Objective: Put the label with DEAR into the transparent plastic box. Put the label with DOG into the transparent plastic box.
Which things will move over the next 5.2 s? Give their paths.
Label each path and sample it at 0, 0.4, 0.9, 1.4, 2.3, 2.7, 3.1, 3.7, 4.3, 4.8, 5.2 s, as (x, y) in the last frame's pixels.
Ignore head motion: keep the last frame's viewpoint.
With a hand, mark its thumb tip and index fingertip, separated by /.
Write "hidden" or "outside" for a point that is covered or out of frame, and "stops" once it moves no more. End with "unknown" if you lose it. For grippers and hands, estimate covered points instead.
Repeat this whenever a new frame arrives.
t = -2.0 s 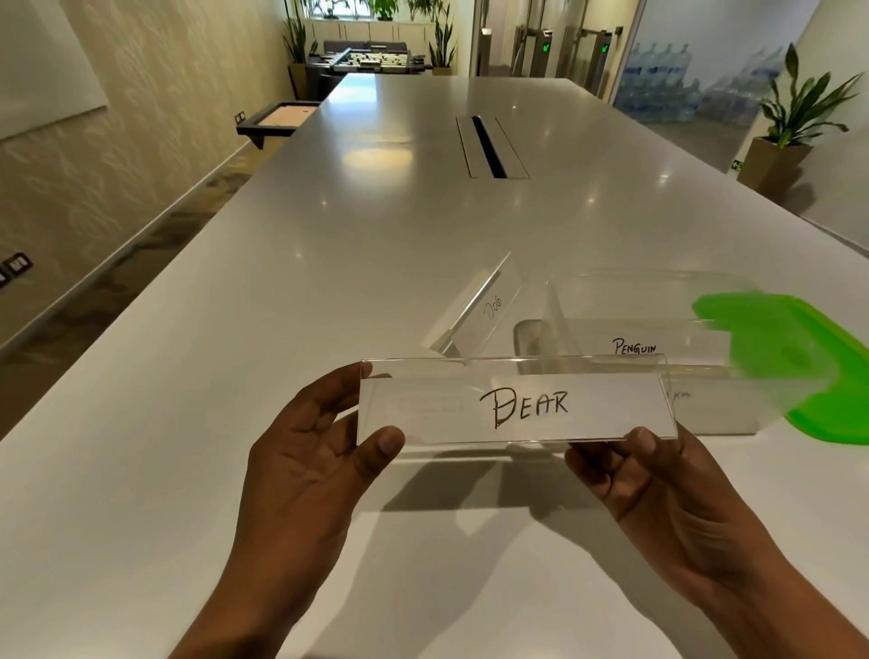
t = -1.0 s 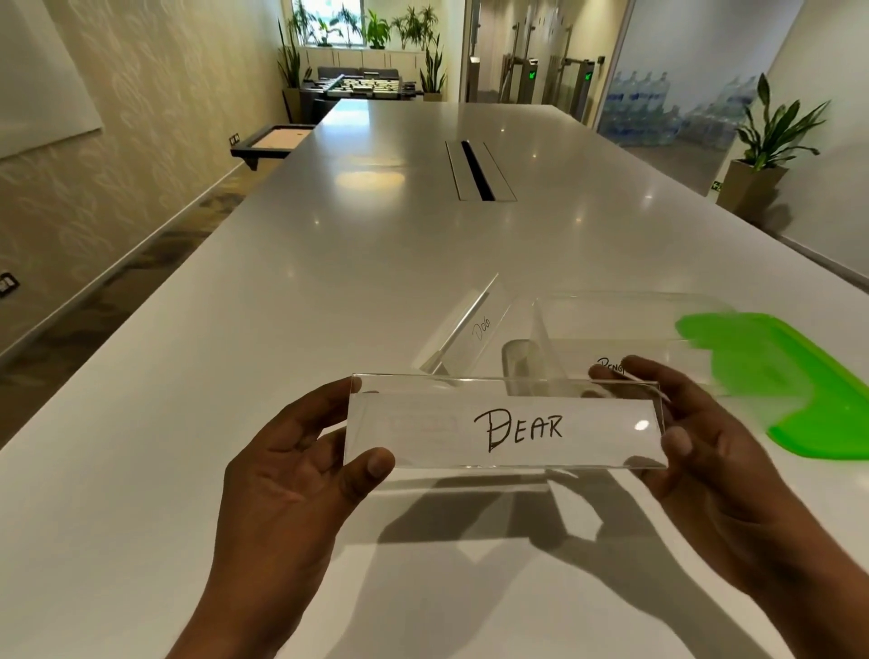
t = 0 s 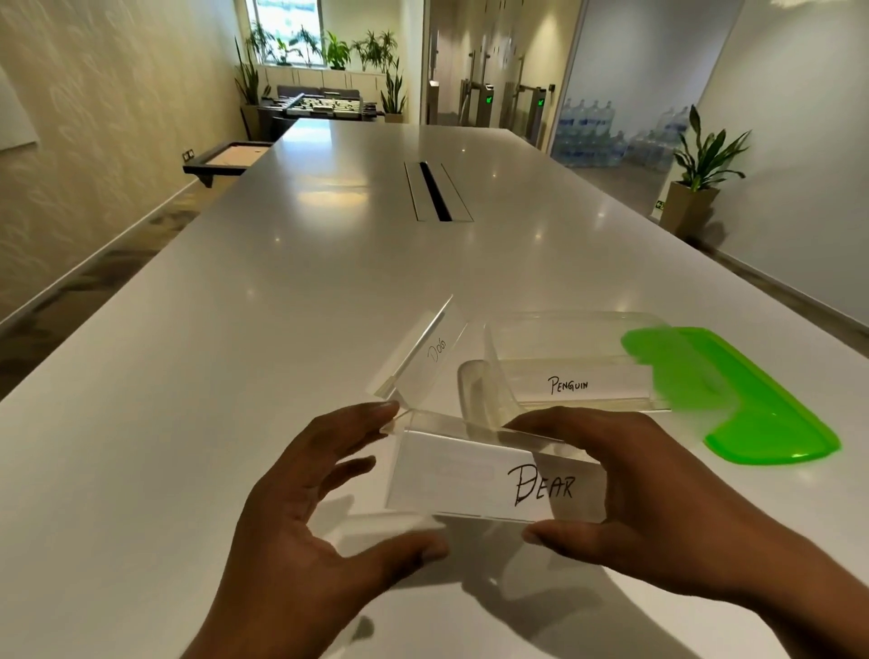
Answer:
clear label holder marked DEAR: (523, 478) (567, 394) (604, 338) (604, 365) (593, 400) (594, 403) (597, 419) (602, 435) stops
left hand: (452, 561)/(401, 410) (395, 517)/(349, 427) (383, 517)/(342, 434) (388, 514)/(345, 441) (388, 516)/(345, 443) (388, 517)/(345, 443) (388, 519)/(345, 445) (390, 520)/(346, 447) (388, 508)/(341, 435) (384, 510)/(337, 437) (377, 510)/(335, 440)
right hand: (527, 545)/(505, 423) (578, 464)/(571, 376) (608, 384)/(600, 323) (613, 401)/(598, 347) (603, 402)/(578, 381) (592, 406)/(578, 392) (595, 412)/(581, 393) (580, 381)/(574, 370) (455, 498)/(446, 477) (421, 542)/(421, 476) (417, 536)/(421, 477)

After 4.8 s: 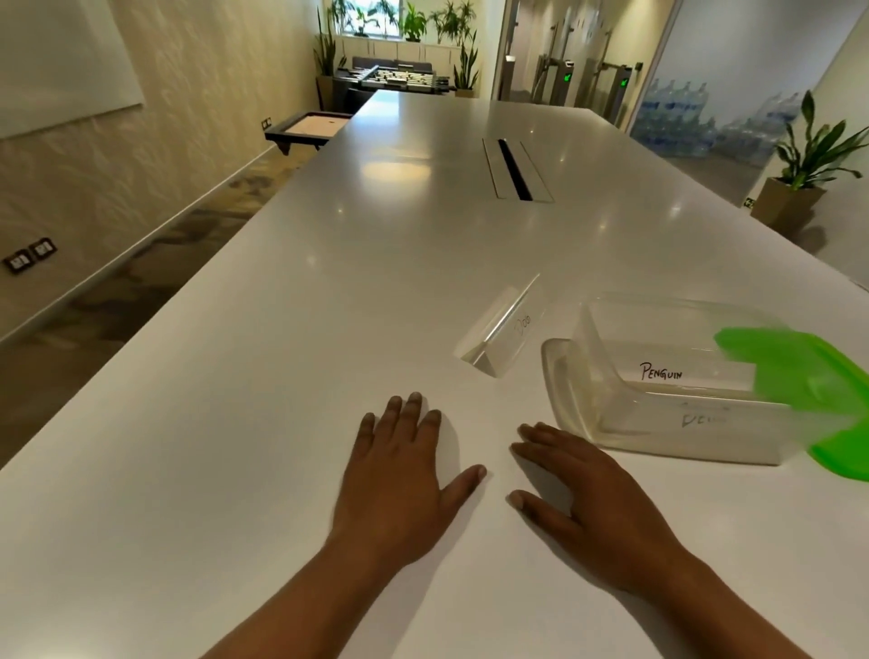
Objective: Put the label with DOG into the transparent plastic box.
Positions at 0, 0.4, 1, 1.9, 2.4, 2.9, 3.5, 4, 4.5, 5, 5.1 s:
clear label holder marked DOG: (509, 325) (509, 325) (509, 325) (503, 322) (434, 371) (429, 476) (517, 388) (532, 388) (530, 387) (557, 407) (573, 420)
left hand: (481, 461)/(433, 391) (474, 461)/(431, 394) (514, 375)/(475, 335) (489, 328)/(485, 328) (391, 385)/(400, 366) (347, 497)/(363, 455) (418, 413)/(382, 335) (458, 425)/(421, 347) (457, 427)/(417, 345) (497, 458)/(452, 359) (525, 478)/(476, 370)
right hand: (514, 496)/(511, 438) (510, 490)/(510, 439) (517, 483)/(509, 444) (528, 482)/(509, 438) (527, 472)/(512, 444) (550, 487)/(542, 399) (680, 432)/(622, 371) (697, 429)/(636, 370) (687, 429)/(634, 366) (700, 395)/(670, 318) (660, 423)/(643, 343)

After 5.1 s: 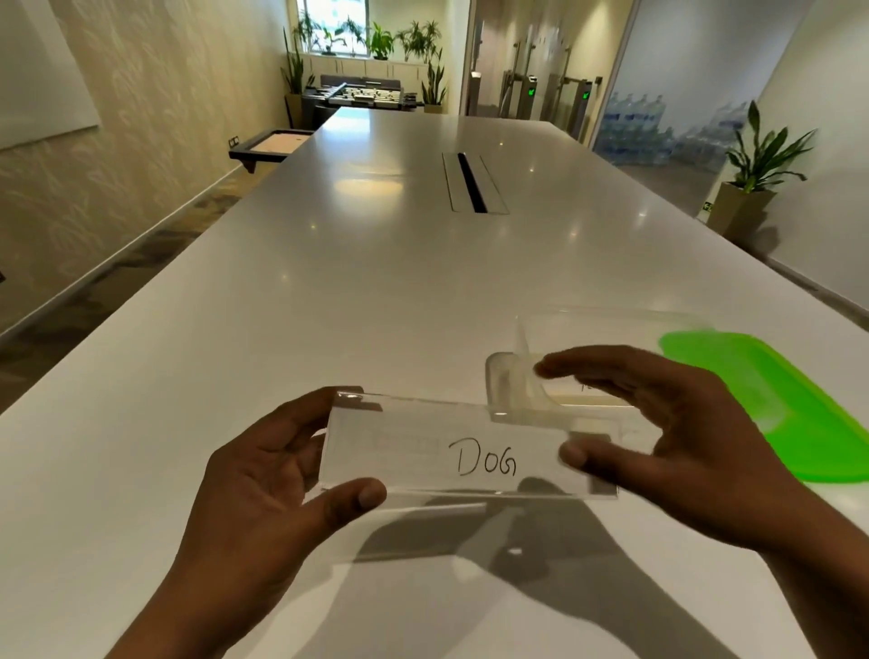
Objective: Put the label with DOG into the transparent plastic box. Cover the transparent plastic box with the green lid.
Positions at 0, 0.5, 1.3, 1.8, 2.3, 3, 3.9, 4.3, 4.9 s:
clear label holder marked DOG: (474, 450) (547, 489) (634, 339) (616, 362) (614, 370) (614, 379) stops
left hand: (396, 525)/(371, 401) (465, 591)/(438, 410) (415, 491)/(393, 430) (419, 488)/(394, 430) (416, 491)/(392, 429) (417, 492)/(389, 428) (423, 492)/(392, 437) (425, 492)/(391, 437) (448, 500)/(415, 430)
right hand: (558, 449)/(547, 363) (549, 551)/(518, 420) (633, 374)/(618, 312) (618, 389)/(598, 337) (612, 385)/(594, 348) (541, 482)/(540, 442) (511, 551)/(500, 491) (517, 552)/(501, 487) (599, 520)/(592, 481)

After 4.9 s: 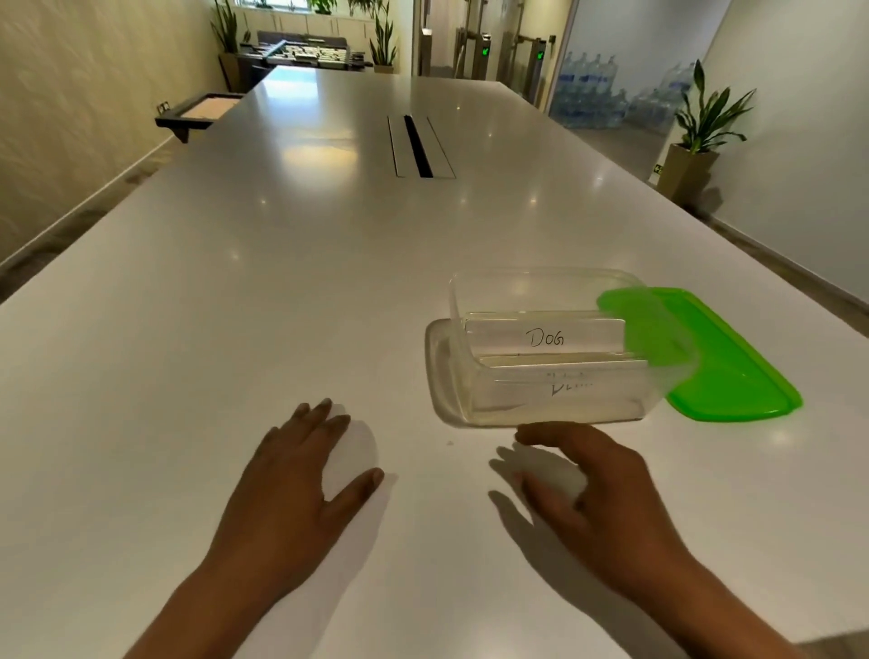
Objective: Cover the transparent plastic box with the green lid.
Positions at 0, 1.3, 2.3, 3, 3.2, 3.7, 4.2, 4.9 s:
green plastic lid: (701, 352) (708, 326) (588, 179) (610, 234) (584, 274) (571, 313) (574, 316) (577, 325)
left hand: (374, 469)/(345, 402) (468, 434)/(432, 384) (447, 231)/(392, 132) (472, 254)/(473, 220) (468, 259)/(458, 247) (483, 293)/(463, 277) (482, 309)/(459, 286) (489, 320)/(458, 292)
right hand: (520, 475)/(517, 437) (721, 395)/(716, 383) (791, 225)/(782, 214) (808, 214)/(763, 198) (702, 270)/(705, 239) (672, 312)/(673, 288) (686, 319)/(678, 299) (689, 337)/(682, 310)

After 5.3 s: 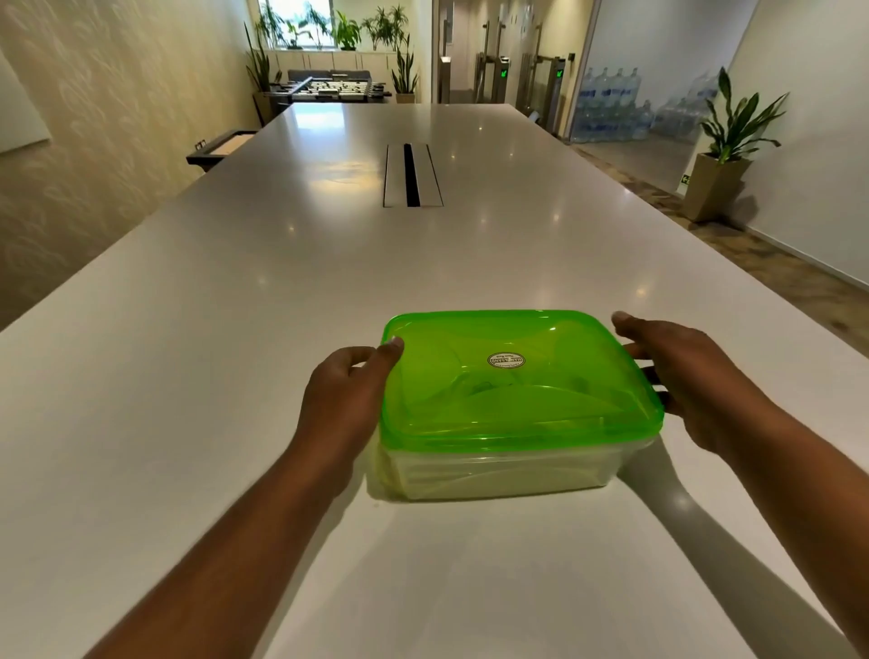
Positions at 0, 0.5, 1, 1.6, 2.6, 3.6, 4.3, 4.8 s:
left hand: (396, 334)/(389, 353) (397, 340)/(387, 357) (401, 408)/(400, 376) (410, 407)/(418, 377) (397, 356)/(391, 354) (403, 385)/(415, 360) (392, 394)/(391, 456) (415, 387)/(411, 442)
right hand: (612, 314)/(605, 333) (599, 333)/(594, 356) (635, 378)/(610, 362) (629, 383)/(615, 368) (609, 339)/(610, 360) (608, 363)/(613, 366) (619, 373)/(631, 407) (632, 368)/(636, 396)

